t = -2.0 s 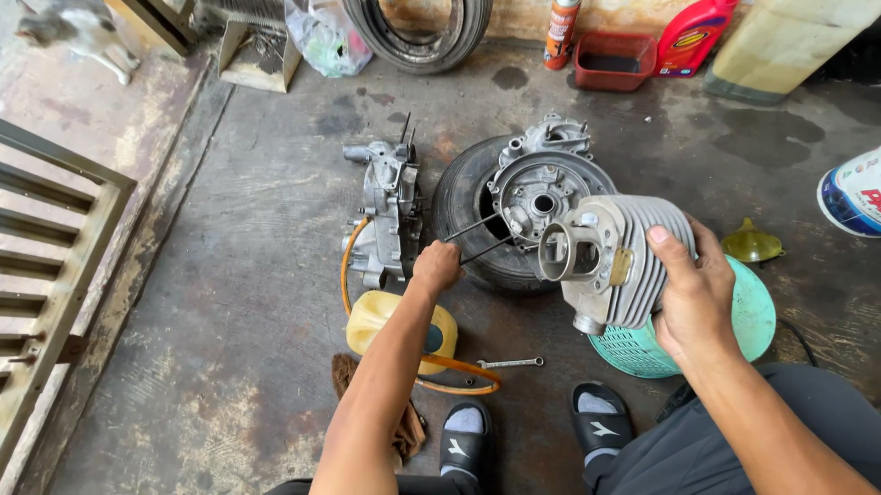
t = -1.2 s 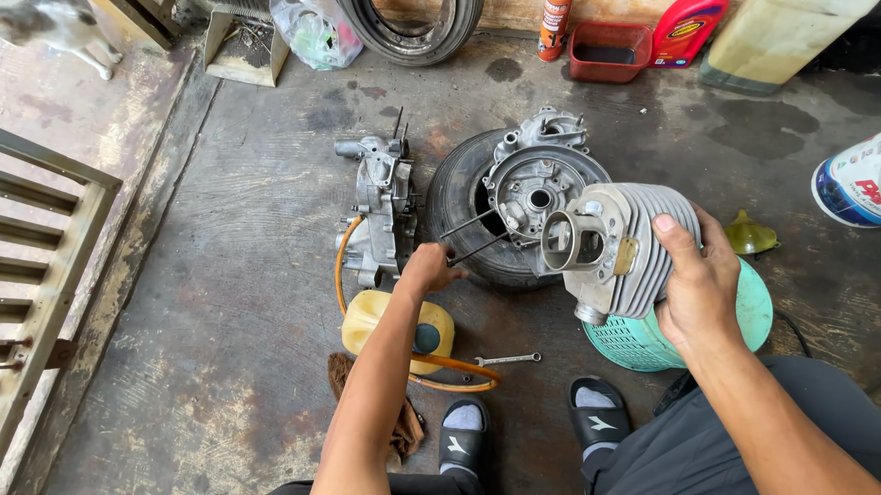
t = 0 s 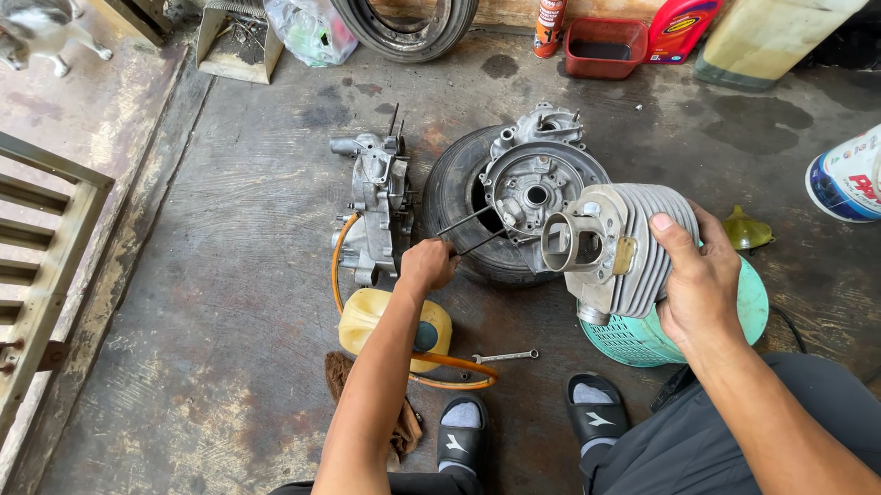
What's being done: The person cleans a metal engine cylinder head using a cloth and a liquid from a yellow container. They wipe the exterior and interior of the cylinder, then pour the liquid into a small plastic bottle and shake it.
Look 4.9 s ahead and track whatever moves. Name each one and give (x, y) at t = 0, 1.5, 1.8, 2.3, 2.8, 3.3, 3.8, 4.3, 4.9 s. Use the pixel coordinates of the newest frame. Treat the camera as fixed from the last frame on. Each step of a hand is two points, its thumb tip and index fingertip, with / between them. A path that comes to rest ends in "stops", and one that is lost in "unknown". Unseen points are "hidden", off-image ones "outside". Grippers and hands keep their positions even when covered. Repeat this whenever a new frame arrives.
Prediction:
finned metal engine cylinder: (619, 249) (551, 302) (543, 300) (535, 308) (549, 321) stops
yellow plastic jug: (394, 327) (414, 315) (413, 309) (411, 304) (416, 301) (402, 312) (407, 306) stops
orange hose: (446, 360) (446, 360) (446, 360) (446, 360) (451, 348) (453, 290) (366, 174) (426, 346) outside
left hand: (454, 259)/(445, 257) (382, 322)/(401, 290) (386, 312)/(388, 290) (382, 302)/(383, 284) (382, 303)/(382, 278) (322, 355)/(346, 297) (239, 287)/(237, 284) (457, 152)/(479, 142) outside
right hand: (665, 225)/(673, 201) (522, 327)/(520, 291) (513, 328)/(512, 294) (510, 339)/(508, 298) (477, 374)/(484, 373) (478, 197)/(448, 123) (614, 98)/(587, 101) (530, 244)/(541, 246) outside

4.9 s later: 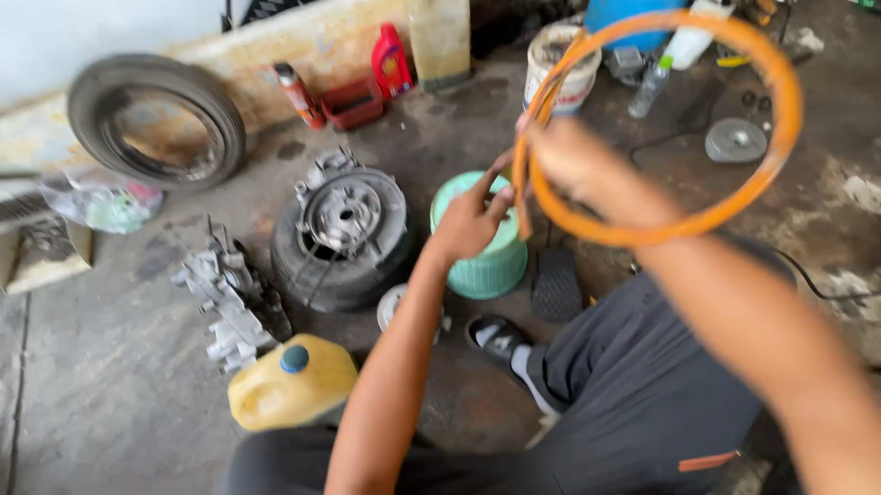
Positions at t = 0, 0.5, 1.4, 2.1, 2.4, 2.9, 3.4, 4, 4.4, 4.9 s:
orange hose: (661, 131) (626, 135) (568, 215) stops
small clear plastic bottle: (648, 89) (648, 89) (658, 99) (471, 217) (391, 312) (367, 364) (365, 395) (392, 373) (405, 354) (419, 357)
green bottle cap: (666, 62) (666, 62) (696, 36) hidden hidden hidden (326, 391) (362, 365) (383, 342) (400, 336)
left hand: (511, 191)/(504, 160) (534, 165)/(532, 155) (629, 128)/(622, 123) (506, 203)/(471, 181) (412, 315)/(376, 284) (378, 386)/(341, 356) (371, 415)/(340, 385) (403, 382)/(369, 358) (415, 366)/(385, 339) (429, 381)/(398, 352)
right hand: (520, 121)/(520, 150) (638, 164)/(645, 170) (676, 73)/(683, 48) (478, 150)/(500, 154) (360, 271)/(383, 263) (316, 352)/(342, 332) (348, 397)/(339, 374) (376, 372)/(372, 356) (400, 342)/(384, 335) (415, 337)/(406, 342)

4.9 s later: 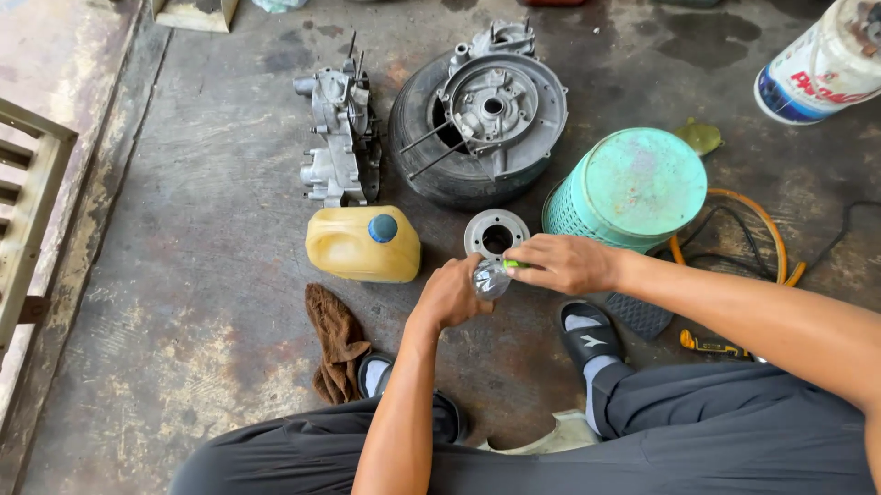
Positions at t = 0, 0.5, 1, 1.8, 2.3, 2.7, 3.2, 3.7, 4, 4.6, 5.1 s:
small clear plastic bottle: (489, 279) (465, 253) (591, 162) (580, 202) (590, 178) (623, 87) (614, 102) (517, 252) (484, 274) (421, 305) hidden
green bottle cap: (512, 263) (532, 324) (517, 322) stops
yellow-green funnel: (698, 136) (698, 136) (698, 136) (714, 127) (707, 108) (737, 40) (808, 20) (633, 151) (543, 210) (438, 278) (405, 304)
turquoise plastic basket: (628, 190) (628, 190) (628, 190) (628, 190) (631, 178) (653, 114) (636, 105) stops
left hand: (498, 312)/(482, 268) (498, 268)/(459, 233) (640, 178)/(591, 127) (615, 204)/(573, 186) (621, 187)/(587, 164) (647, 101)/(618, 75) (640, 119)/(608, 85) (540, 260)/(513, 231) (507, 281)/(484, 246) (442, 297)/(424, 274) (407, 321)/(390, 304)
right hand: (525, 272)/(511, 270) (536, 329)/(531, 314) (617, 292)/(630, 289) (730, 149)/(735, 126) (727, 134)/(736, 109) (751, 72)/(756, 51) (842, 44)/(843, 21) (668, 124)/(659, 113) (568, 187)/(553, 177) (442, 258)/(427, 248) (411, 218)/(412, 212)

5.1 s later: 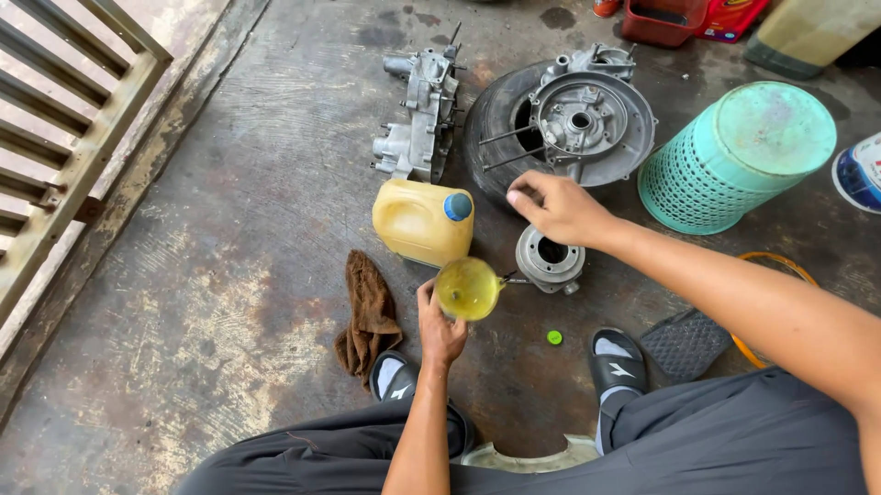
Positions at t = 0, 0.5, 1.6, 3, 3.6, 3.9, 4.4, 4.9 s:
yellow plastic jug: (423, 221) (423, 221) (423, 221) (417, 215) (453, 212) (435, 210) (440, 230) (480, 257)
yellow-green funnel: (467, 289) (460, 306) (469, 299) (389, 274) (354, 259) (356, 250) (368, 237) (378, 232)
blue jug cap: (457, 206) (456, 203) (461, 211) (464, 242) (464, 242) (464, 242) hidden hidden
left hand: (467, 305)/(454, 284) (464, 312)/(453, 290) (468, 311)/(452, 285) (401, 290)/(381, 277) (372, 277)/(362, 272) (372, 267)/(360, 262) (386, 258)/(371, 251) (390, 255)/(377, 246)
right hand: (517, 199)/(515, 194) (450, 215)/(470, 199) (468, 225)/(449, 197) (397, 183)/(381, 204) (461, 186)/(455, 172) (439, 201)/(424, 178) (424, 212)/(396, 194) (445, 235)/(423, 215)

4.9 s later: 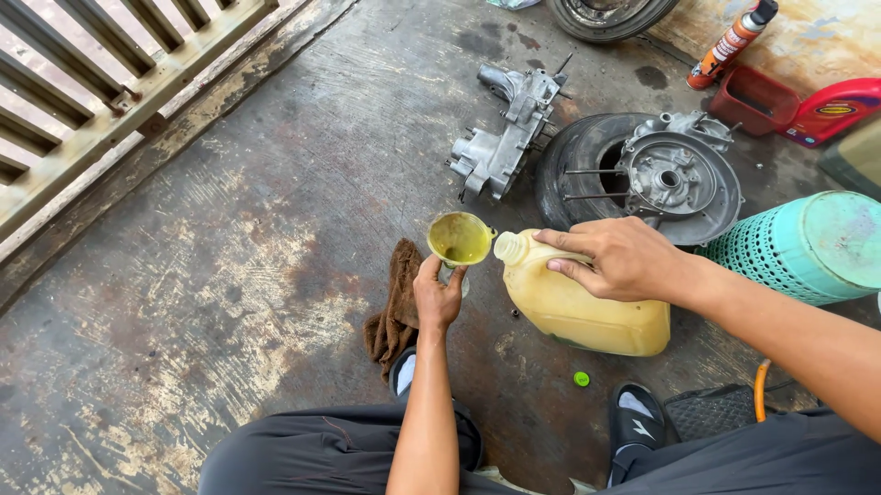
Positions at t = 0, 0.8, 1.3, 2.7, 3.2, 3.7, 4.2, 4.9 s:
yellow plastic jug: (585, 296) (614, 303) (623, 305) (633, 300) (635, 298) (636, 298) (631, 294) (548, 257)
yellow-green funnel: (460, 238) (487, 257) (492, 260) (497, 264) (499, 264) (499, 264) (493, 259) (428, 233)
left hand: (465, 264)/(454, 251) (479, 272)/(474, 252) (482, 272)/(477, 253) (486, 275)/(480, 256) (486, 276)/(482, 257) (486, 276)/(482, 257) (482, 272)/(480, 257) (438, 256)/(433, 248)
right hand: (557, 264)/(537, 238) (551, 271)/(536, 255) (545, 272)/(546, 266) (537, 271)/(550, 269) (536, 270)/(552, 268) (536, 271)/(551, 267) (535, 267)/(544, 262) (536, 217)/(530, 188)

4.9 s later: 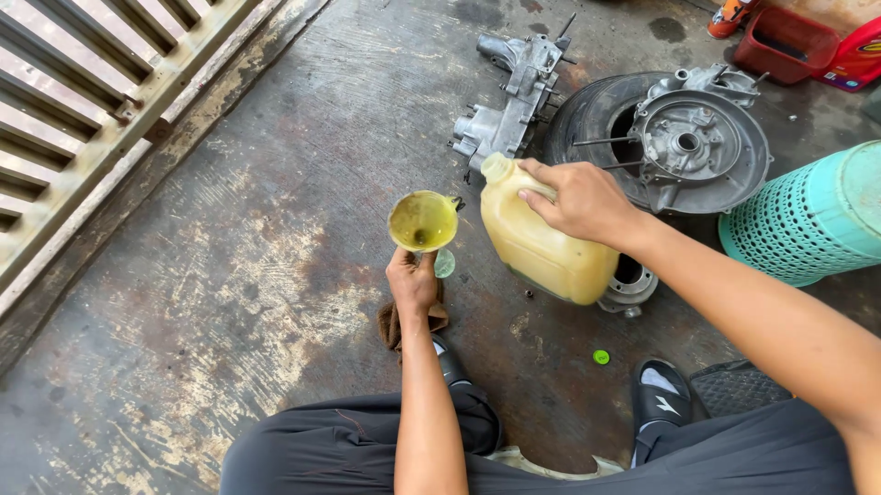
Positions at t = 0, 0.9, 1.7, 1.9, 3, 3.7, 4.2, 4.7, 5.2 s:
yellow plastic jug: (546, 237) (487, 207) stops
small clear plastic bottle: (439, 263) (451, 279) (471, 293) (487, 292) (565, 288) (594, 288) (576, 278) (605, 278) (623, 285)
green bottle cap: (602, 357) (602, 357) (602, 357) (602, 357) (628, 273) (671, 266) (710, 229) (731, 306) (712, 260)
yellow-green funnel: (423, 221) (438, 243) (468, 258) (495, 268) (594, 246) (634, 237) (668, 206) (702, 288) hidden
left hand: (434, 244)/(429, 237) (446, 264)/(441, 255) (470, 281)/(469, 272) (488, 286)/(490, 280) (576, 278)/(574, 262) (610, 276)/(596, 253) (593, 274)/(575, 253) (620, 274)/(602, 252) (647, 285)/(632, 260)
right hand: (529, 197)/(522, 167) (514, 174)/(506, 164) (551, 276)/(548, 265) (577, 319)/(578, 312) (617, 278)/(611, 263) (654, 267)/(652, 257) (687, 229)/(696, 219) (721, 302)/(727, 298) (692, 268)/(713, 250)

